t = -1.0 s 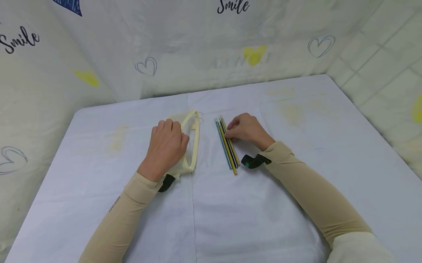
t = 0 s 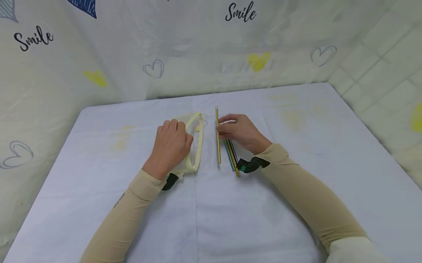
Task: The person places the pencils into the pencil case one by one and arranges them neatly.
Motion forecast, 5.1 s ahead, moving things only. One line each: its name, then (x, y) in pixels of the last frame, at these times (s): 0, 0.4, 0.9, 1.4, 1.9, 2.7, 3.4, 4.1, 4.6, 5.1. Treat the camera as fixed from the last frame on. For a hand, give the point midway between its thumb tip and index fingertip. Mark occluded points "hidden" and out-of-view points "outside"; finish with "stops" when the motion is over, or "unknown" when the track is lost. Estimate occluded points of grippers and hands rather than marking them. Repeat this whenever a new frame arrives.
yellow and black striped pencil: (218, 136) (208, 136) (198, 138) (195, 139) (193, 137) hidden hidden hidden hidden hidden
dark blue striped pencil: (233, 152) (233, 152) (233, 152) (233, 152) (233, 152) (233, 152) (233, 152) (233, 146) stops
right hand: (223, 126) (214, 126) (204, 130) (201, 134) (201, 135) (229, 128) (233, 133) stops

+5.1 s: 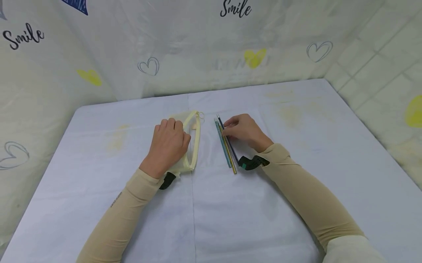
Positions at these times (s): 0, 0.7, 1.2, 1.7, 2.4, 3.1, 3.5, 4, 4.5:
dark blue striped pencil: (228, 141) (213, 139) (202, 135) (196, 135) (187, 133) hidden hidden hidden hidden
right hand: (229, 130) (219, 125) (211, 121) (205, 124) (195, 130) (218, 124) (226, 127) (227, 135) (227, 139)

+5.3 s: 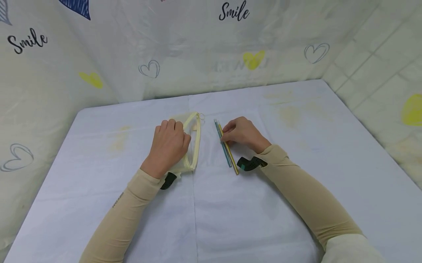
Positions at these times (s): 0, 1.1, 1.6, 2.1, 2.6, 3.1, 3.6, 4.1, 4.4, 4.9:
yellow pencil: (228, 148) (212, 139) (200, 137) (192, 137) (189, 139) hidden hidden hidden hidden hidden
right hand: (228, 137) (217, 123) (209, 122) (199, 128) (196, 131) (200, 130) (214, 125) (219, 127) (220, 129) (225, 131)

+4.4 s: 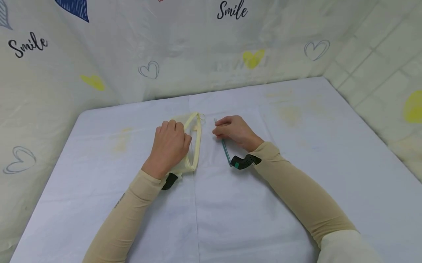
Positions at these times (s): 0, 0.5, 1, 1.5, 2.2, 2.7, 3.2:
teal striped pencil: (224, 145) (226, 141) (227, 141) (228, 140) (212, 138) (197, 137) (192, 137)
right hand: (220, 129) (225, 130) (228, 131) (230, 131) (217, 126) (206, 126) (198, 133)

